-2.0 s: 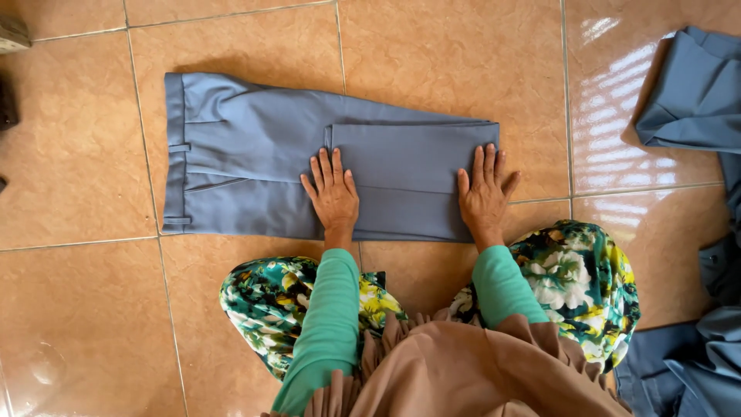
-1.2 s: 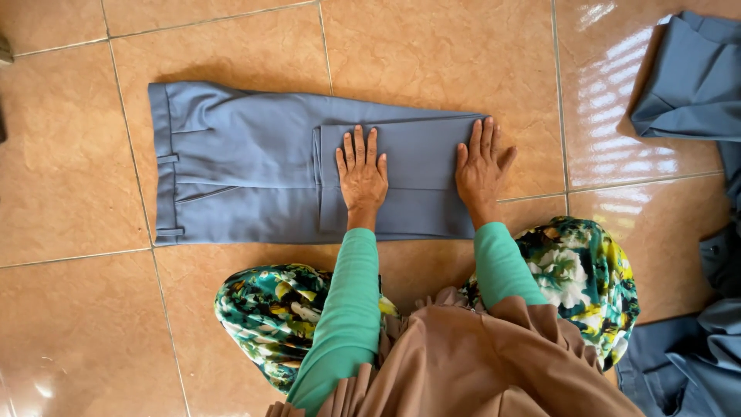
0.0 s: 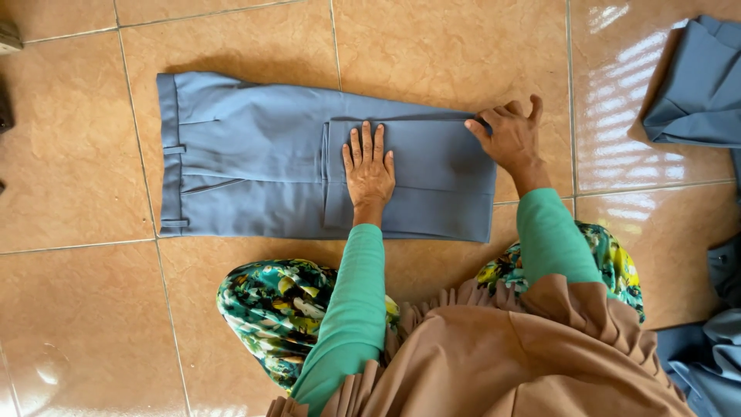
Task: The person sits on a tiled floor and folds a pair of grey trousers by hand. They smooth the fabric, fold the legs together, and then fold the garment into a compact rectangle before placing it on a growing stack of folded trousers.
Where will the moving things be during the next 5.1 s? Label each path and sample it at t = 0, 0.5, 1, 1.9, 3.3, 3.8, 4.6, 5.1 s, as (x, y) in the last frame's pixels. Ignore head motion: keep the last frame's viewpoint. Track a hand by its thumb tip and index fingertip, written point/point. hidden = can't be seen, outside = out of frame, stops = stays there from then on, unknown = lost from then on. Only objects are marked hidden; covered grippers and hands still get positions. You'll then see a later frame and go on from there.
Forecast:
grey-blue trousers: (326, 162) (325, 161) (325, 161) (325, 161) (356, 178) (430, 191) (404, 186) (389, 184)
left hand: (390, 153)/(380, 126) (389, 152)/(379, 126) (453, 189)/(446, 161) (367, 181)/(356, 156) (392, 211)/(373, 188) (492, 206)/(491, 195) (373, 196)/(368, 181) (319, 202)/(304, 187)
right hand: (467, 121)/(481, 119) (424, 176)/(437, 150) (457, 173)/(471, 147) (378, 192)/(383, 164) (513, 203)/(514, 174) (526, 238)/(538, 191) (385, 234)/(382, 210) (433, 219)/(431, 197)

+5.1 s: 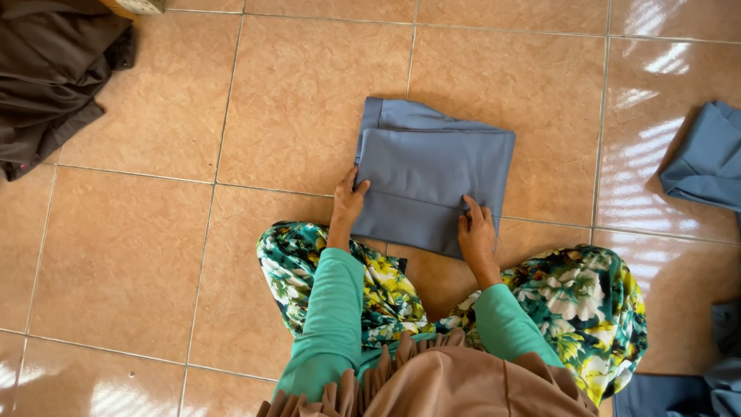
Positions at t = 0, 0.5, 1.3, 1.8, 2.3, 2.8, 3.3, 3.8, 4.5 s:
left hand: (368, 180)/(357, 167) (383, 201)/(366, 177) (442, 199)/(441, 176) (439, 197)/(438, 174) (440, 199)/(439, 176) (439, 131)/(445, 118) (429, 117)/(426, 116) (454, 156)/(459, 133) (445, 194)/(441, 170)
right hand: (464, 218)/(467, 197) (488, 213)/(485, 194) (489, 188)/(498, 170) (459, 174)/(463, 152) (444, 172)/(448, 149) (501, 139)/(496, 121) (511, 137)/(516, 128) (460, 153)/(467, 129) (456, 194)/(463, 172)

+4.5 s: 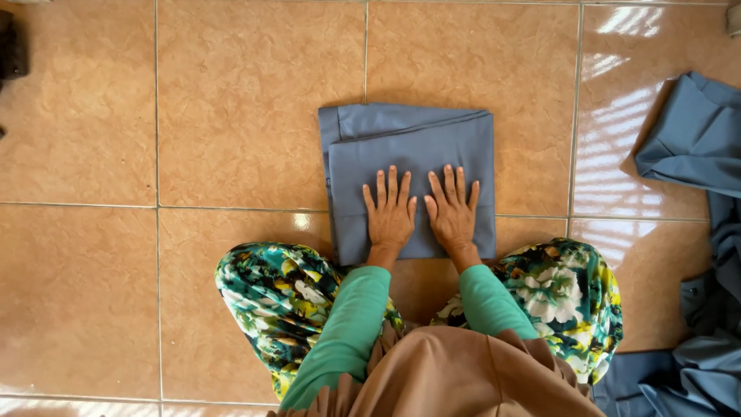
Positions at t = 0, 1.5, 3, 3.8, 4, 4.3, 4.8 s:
grey-blue trousers: (410, 182) (410, 182) (367, 206) (429, 158) (429, 163) (425, 175) (421, 176)
left hand: (415, 198)/(408, 172) (381, 215)/(368, 192) (369, 211)/(334, 198) (383, 199)/(405, 198) (377, 208)/(360, 208) (385, 234)/(346, 224) (345, 223)/(336, 215)
right hand: (426, 197)/(431, 173) (434, 222)/(443, 195) (432, 246)/(433, 223) (465, 214)/(464, 195) (473, 216)/(487, 197) (484, 219)/(504, 192) (487, 203)/(494, 199)

